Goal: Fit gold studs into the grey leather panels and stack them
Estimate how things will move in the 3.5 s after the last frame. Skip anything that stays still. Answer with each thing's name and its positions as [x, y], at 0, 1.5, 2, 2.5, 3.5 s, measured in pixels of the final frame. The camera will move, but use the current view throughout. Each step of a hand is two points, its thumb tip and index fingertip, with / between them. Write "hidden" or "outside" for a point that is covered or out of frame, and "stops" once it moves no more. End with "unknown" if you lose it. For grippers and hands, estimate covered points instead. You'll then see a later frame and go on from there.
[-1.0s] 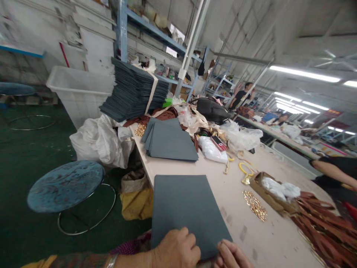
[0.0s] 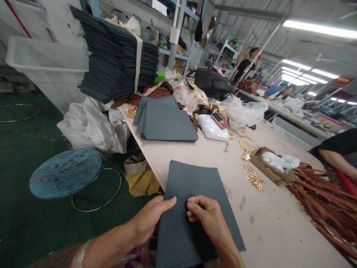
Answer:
grey leather panel: [194, 213] hidden hidden [237, 210] [238, 222]
right hand: [187, 202]/[188, 205] [249, 177]/[247, 178] [251, 180]/[246, 177] [261, 183]/[257, 183] [210, 209]/[206, 209]

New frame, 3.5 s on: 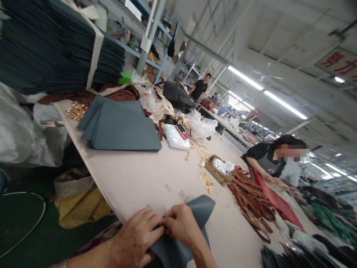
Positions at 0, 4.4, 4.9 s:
left hand: [154, 258]/[163, 237] [173, 177]/[174, 180] [191, 158]/[189, 154]
right hand: [166, 223]/[162, 225] [176, 184]/[171, 182] unknown

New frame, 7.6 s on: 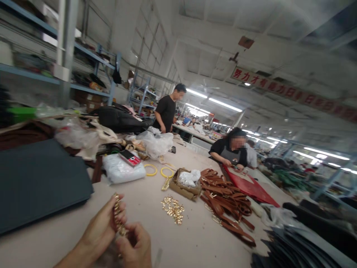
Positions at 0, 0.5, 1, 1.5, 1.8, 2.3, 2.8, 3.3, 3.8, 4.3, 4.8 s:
string of gold metal fittings: [118, 217] [116, 219] [114, 221] [118, 217] [110, 220] [115, 218] [113, 220] [112, 220] [112, 221] [110, 223] [126, 206]
right hand: [118, 243]/[121, 231] [120, 247]/[122, 232] [121, 242]/[116, 238] [118, 244]/[120, 237] [120, 245]/[122, 237] [127, 237]/[131, 229] [130, 236]/[136, 225] [133, 231]/[134, 226] [132, 233]/[134, 226] [126, 241]/[128, 232] [141, 224]/[141, 220]

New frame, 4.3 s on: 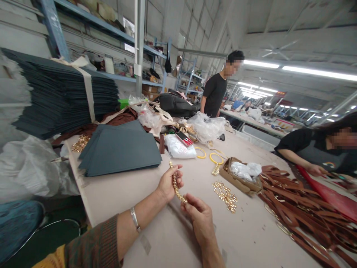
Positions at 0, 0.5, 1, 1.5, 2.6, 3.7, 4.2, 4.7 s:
string of gold metal fittings: [176, 186] [189, 178] [194, 194] [194, 199] [192, 197] [169, 180] [40, 232] [6, 235]
left hand: [178, 165]/[181, 167] [192, 181]/[195, 178] [193, 197]/[194, 199] [190, 200]/[195, 202] [188, 198]/[190, 199] [177, 179]/[172, 183] [65, 204]/[78, 202] [28, 223]/[54, 217]
right hand: [187, 204]/[186, 198] [198, 197]/[196, 193] [197, 196]/[196, 191] [196, 198]/[194, 194] [196, 198]/[193, 194] [194, 194]/[195, 195] unknown

